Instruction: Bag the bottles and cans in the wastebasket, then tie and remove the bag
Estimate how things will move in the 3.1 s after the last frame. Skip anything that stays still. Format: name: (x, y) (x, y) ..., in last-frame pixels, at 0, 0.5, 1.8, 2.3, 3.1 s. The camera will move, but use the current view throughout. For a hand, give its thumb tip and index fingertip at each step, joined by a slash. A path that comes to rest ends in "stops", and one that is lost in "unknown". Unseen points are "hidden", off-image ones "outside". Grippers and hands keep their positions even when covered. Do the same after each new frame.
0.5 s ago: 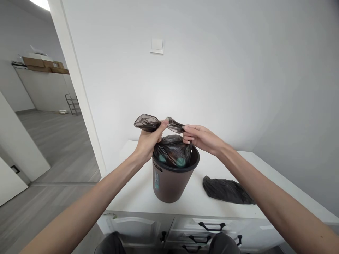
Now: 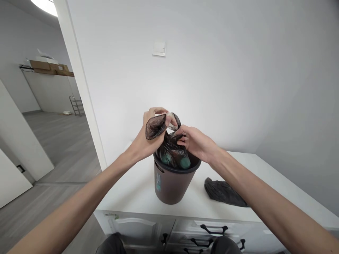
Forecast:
black bag of bottles and cans: (174, 151) (179, 151) (183, 151) (183, 152) (172, 153)
left hand: (175, 117)/(176, 122) (190, 142)/(181, 114) (178, 142)/(177, 141) (177, 144)/(177, 140) (168, 126)/(170, 139)

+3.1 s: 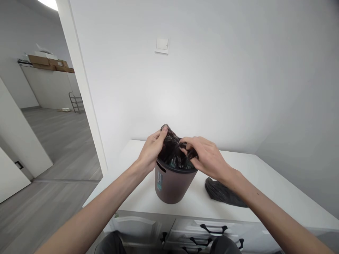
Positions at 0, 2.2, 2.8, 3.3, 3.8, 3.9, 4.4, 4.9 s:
black bag of bottles and cans: (175, 152) hidden (229, 158) (219, 158) stops
left hand: (171, 125)/(173, 138) (174, 179)/(173, 167) (175, 167)/(172, 159) (167, 169)/(163, 152) (136, 187)/(133, 175) (137, 187)/(133, 176) (136, 189)/(133, 180) (136, 189)/(134, 180)

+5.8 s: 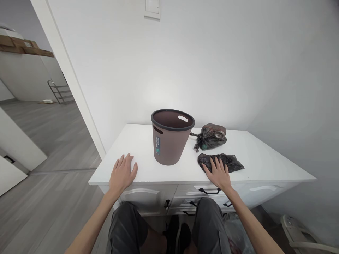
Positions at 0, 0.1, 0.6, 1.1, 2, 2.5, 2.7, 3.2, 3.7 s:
empty black bin liner: (221, 162) (221, 162) (221, 162) (221, 162) (210, 177) (195, 196) (184, 190) (176, 187) (191, 190)

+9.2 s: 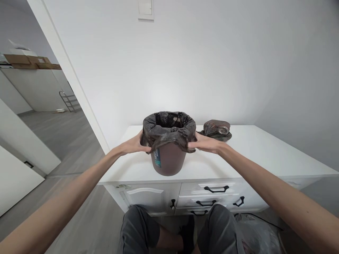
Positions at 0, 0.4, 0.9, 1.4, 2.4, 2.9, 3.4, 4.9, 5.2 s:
black bag of bottles and cans: (217, 131) (217, 131) (217, 131) (217, 131) (217, 131) (217, 131) (217, 131) (204, 127) (202, 128)
brown plastic wastebasket: (169, 154) (169, 154) (168, 157) (238, 157) (252, 150) stops
empty black bin liner: (169, 131) (169, 135) (166, 137) (247, 131) (264, 134) stops
right hand: (185, 145)/(181, 129) (194, 144)/(193, 127) (172, 145)/(182, 143) (263, 140)/(274, 138) (228, 162)/(229, 156) (210, 155)/(211, 162) (207, 153)/(210, 161) (199, 144)/(204, 140) (197, 144)/(200, 141)

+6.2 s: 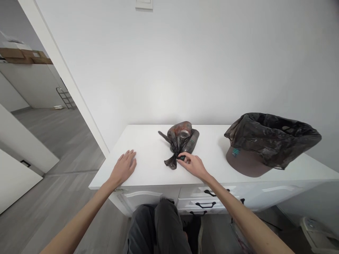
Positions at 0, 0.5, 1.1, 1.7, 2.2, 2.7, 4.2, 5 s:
black bag of bottles and cans: (182, 140) (173, 141) (172, 141) (171, 143) (173, 145) (174, 145) (175, 144) (175, 147)
left hand: (136, 160)/(137, 152) (171, 158)/(168, 148) (170, 156)/(166, 151) (159, 149)/(159, 150) unknown
right hand: (180, 160)/(179, 157) (175, 163)/(175, 161) (180, 161)/(181, 160) (184, 156)/(188, 161) (195, 149)/(190, 162) (192, 149)/(193, 153) stops

